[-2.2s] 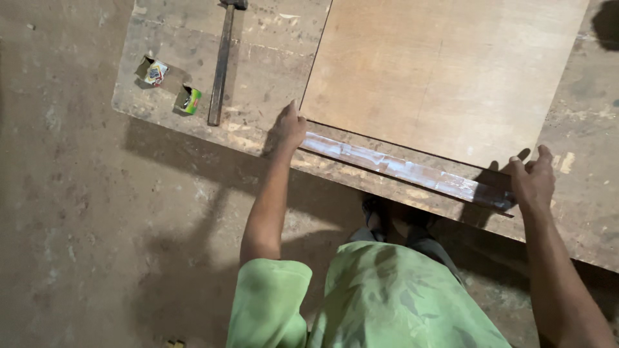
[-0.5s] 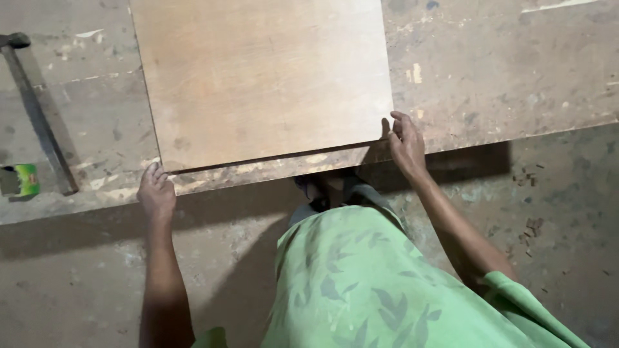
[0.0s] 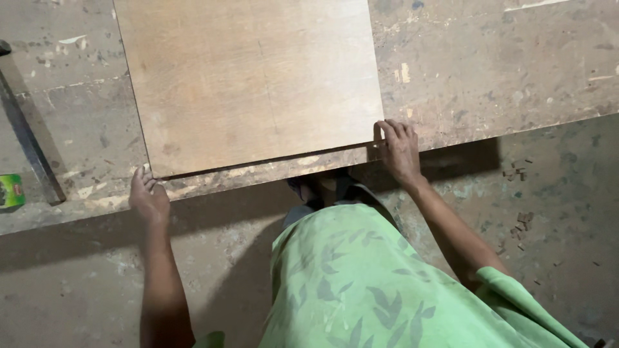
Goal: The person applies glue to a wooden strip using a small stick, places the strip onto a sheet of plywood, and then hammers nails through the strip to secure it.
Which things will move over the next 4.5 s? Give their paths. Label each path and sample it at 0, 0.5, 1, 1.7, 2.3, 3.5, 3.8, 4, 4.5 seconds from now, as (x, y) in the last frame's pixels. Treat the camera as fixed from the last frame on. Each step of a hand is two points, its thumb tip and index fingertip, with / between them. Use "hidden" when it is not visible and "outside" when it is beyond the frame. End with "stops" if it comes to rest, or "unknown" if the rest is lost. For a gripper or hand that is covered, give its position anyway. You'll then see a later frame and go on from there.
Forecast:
plywood sheet: (251, 63) (257, 66) (268, 54) (225, 54) (242, 73) (237, 64) stops
hammer with wooden handle: (23, 128) (23, 128) (23, 128) (23, 128) (23, 128) (158, 102) (212, 113) (232, 124) (263, 185)
small green nail box: (10, 191) (10, 191) (10, 191) (10, 191) (10, 191) (20, 159) (95, 134) (94, 132) (104, 155)
left hand: (158, 185)/(143, 166) (165, 183)/(155, 167) (162, 172)/(159, 161) (151, 171)/(146, 159) (167, 170)/(163, 155) (51, 164)/(12, 146) (109, 147)/(92, 127) (111, 141)/(103, 133) (98, 159)/(99, 161)
right hand: (383, 142)/(380, 122) (381, 141)/(380, 126) (379, 152)/(376, 141) (369, 142)/(369, 134) (345, 136)/(341, 120) (186, 152)/(198, 138) (204, 152)/(217, 140) (218, 156)/(232, 145) (270, 204)/(283, 196)

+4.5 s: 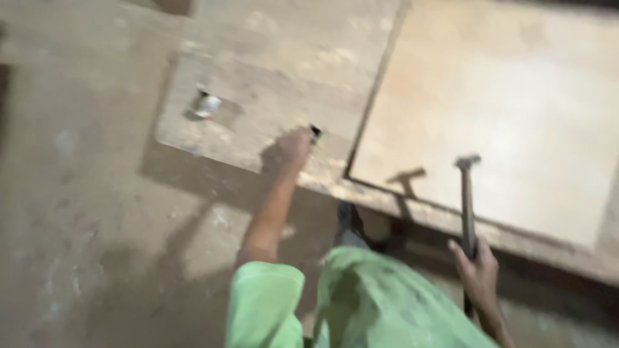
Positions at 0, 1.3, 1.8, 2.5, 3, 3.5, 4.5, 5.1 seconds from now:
hammer with wooden handle: (468, 227) (466, 247) (450, 267) (439, 242) (419, 216) (463, 178) (459, 170) (470, 234)
small green nail box: (313, 135) (322, 125) stops
left hand: (307, 136)/(305, 138) (359, 159)/(359, 153) (376, 161)/(376, 157) (381, 163)/(382, 161) (380, 162)/(381, 158) (364, 169)/(368, 156) (368, 161)/(358, 152) (368, 160)/(361, 147)
right hand: (452, 246)/(463, 246) (455, 268)/(458, 269) (442, 277)/(447, 277) (431, 255)/(440, 243) (421, 235)/(424, 207) (419, 187)/(427, 168) (435, 156)/(444, 142) (441, 223)/(426, 199)

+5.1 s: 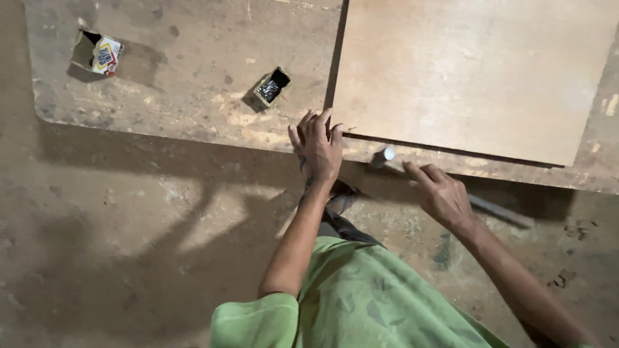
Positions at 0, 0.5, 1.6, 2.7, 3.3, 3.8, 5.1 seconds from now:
hammer with wooden handle: (450, 191) (454, 158) (421, 175) (457, 202) (406, 184) (408, 186) (421, 205)
left hand: (340, 127)/(331, 112) (341, 138)/(343, 121) (341, 136)/(341, 128) (336, 129)/(342, 122) (331, 126)/(343, 119) (337, 124)/(344, 119) (334, 135)/(326, 124)
right hand: (422, 184)/(407, 163) (412, 162)/(380, 149) (424, 189)/(422, 159) (436, 205)/(436, 202) (417, 209)/(416, 190) (415, 211)/(414, 183) (405, 208)/(414, 190)

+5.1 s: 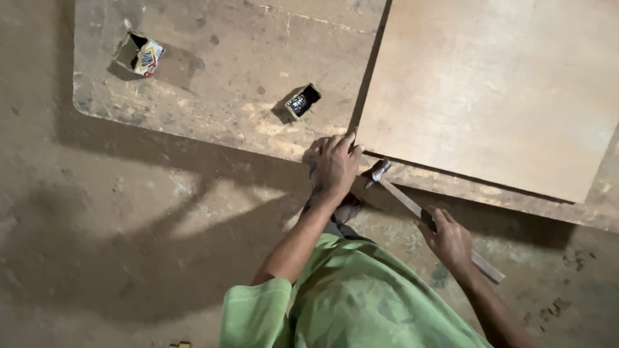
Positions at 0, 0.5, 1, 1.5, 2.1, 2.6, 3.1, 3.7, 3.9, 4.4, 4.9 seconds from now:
plywood sheet: (493, 72) (493, 72) (502, 73) (451, 70) (480, 73) (482, 73) (541, 74) (456, 72) stops
hammer with wooden handle: (433, 222) (436, 229) (439, 189) (514, 280) (564, 276) (565, 268) (583, 214) (443, 180) (420, 165) (443, 151) (429, 146)
thin wooden strip: (462, 177) (462, 177) (462, 177) (462, 177) (462, 177) (462, 177) (474, 187) (441, 170) stops
left hand: (358, 146)/(351, 134) (365, 145)/(354, 130) (359, 141)/(348, 132) (330, 145)/(314, 139) (338, 133)/(320, 126) (341, 139)/(322, 135) (341, 132)/(326, 125) (271, 112)/(248, 92) (327, 139)/(323, 126) (417, 136)/(415, 111) (417, 127)/(421, 100)
right hand: (419, 224)/(429, 208) (435, 227)/(430, 224) (442, 197)/(445, 174) (526, 268)/(538, 253) (578, 258)/(575, 242) (573, 251)/(570, 234) (568, 226)/(598, 202) (438, 191)/(441, 166) (418, 180)/(410, 144) (419, 151)/(377, 135) (398, 144)/(358, 127)

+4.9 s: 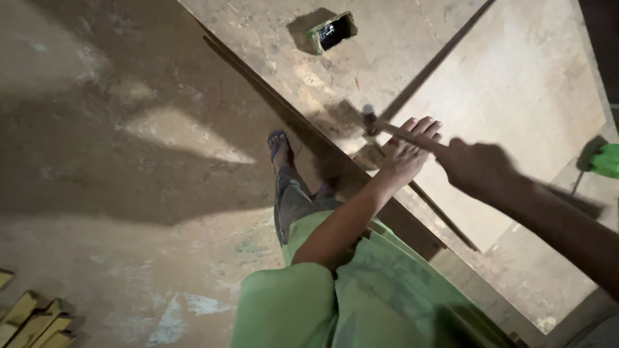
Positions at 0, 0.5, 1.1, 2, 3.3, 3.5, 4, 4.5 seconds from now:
plywood sheet: (503, 111) (503, 111) (503, 111) (503, 111) (532, 175) (516, 180) (509, 174) (496, 180)
hammer with wooden handle: (474, 166) (485, 131) (460, 172) (468, 107) (523, 289) (513, 294) (504, 288) (509, 293)
thin wooden strip: (422, 194) (422, 194) (422, 194) (422, 194) (444, 231) (442, 232) (438, 231) (442, 239)
left hand: (422, 156)/(438, 136) (414, 153)/(431, 141) (405, 167)/(412, 149) (411, 156)/(421, 136) (394, 169)/(409, 147) (395, 171)/(409, 154) (385, 167)/(399, 153) (384, 177)/(395, 162)
right hand: (444, 153)/(419, 119) (468, 145)/(496, 101) (445, 183)/(450, 150) (451, 130)/(436, 102) (501, 274)/(512, 280) (496, 278)/(507, 284) (485, 279)/(492, 283) (491, 280)/(497, 282)

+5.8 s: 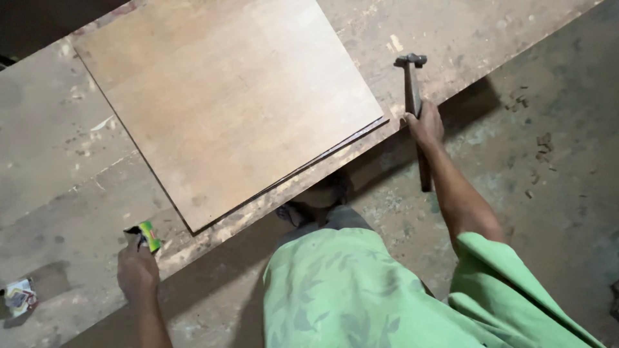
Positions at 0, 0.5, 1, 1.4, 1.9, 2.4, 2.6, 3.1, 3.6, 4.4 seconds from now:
plywood sheet: (230, 97) (234, 100) (232, 102) (232, 101) (234, 98) (225, 81) stops
hammer with wooden handle: (417, 121) (415, 128) (415, 128) (415, 128) (415, 128) (411, 126) (407, 123) (459, 112) (466, 120) (439, 123)
left hand: (145, 247)/(139, 238) (144, 241)/(139, 238) (142, 243)/(137, 238) (140, 243)/(134, 240) (136, 240)/(126, 237) (128, 231)/(120, 232) (215, 180)/(211, 177) (329, 126)/(330, 118) (360, 107)/(359, 105) (355, 112)/(351, 106)
right hand: (405, 113)/(418, 100) (384, 135)/(369, 108) (380, 130)/(370, 107) (380, 121)/(373, 110) (384, 119)/(376, 109) (398, 132)/(413, 106) (397, 150)/(415, 124) (450, 139)/(452, 127) (462, 142)/(459, 137) (439, 142)/(431, 116)

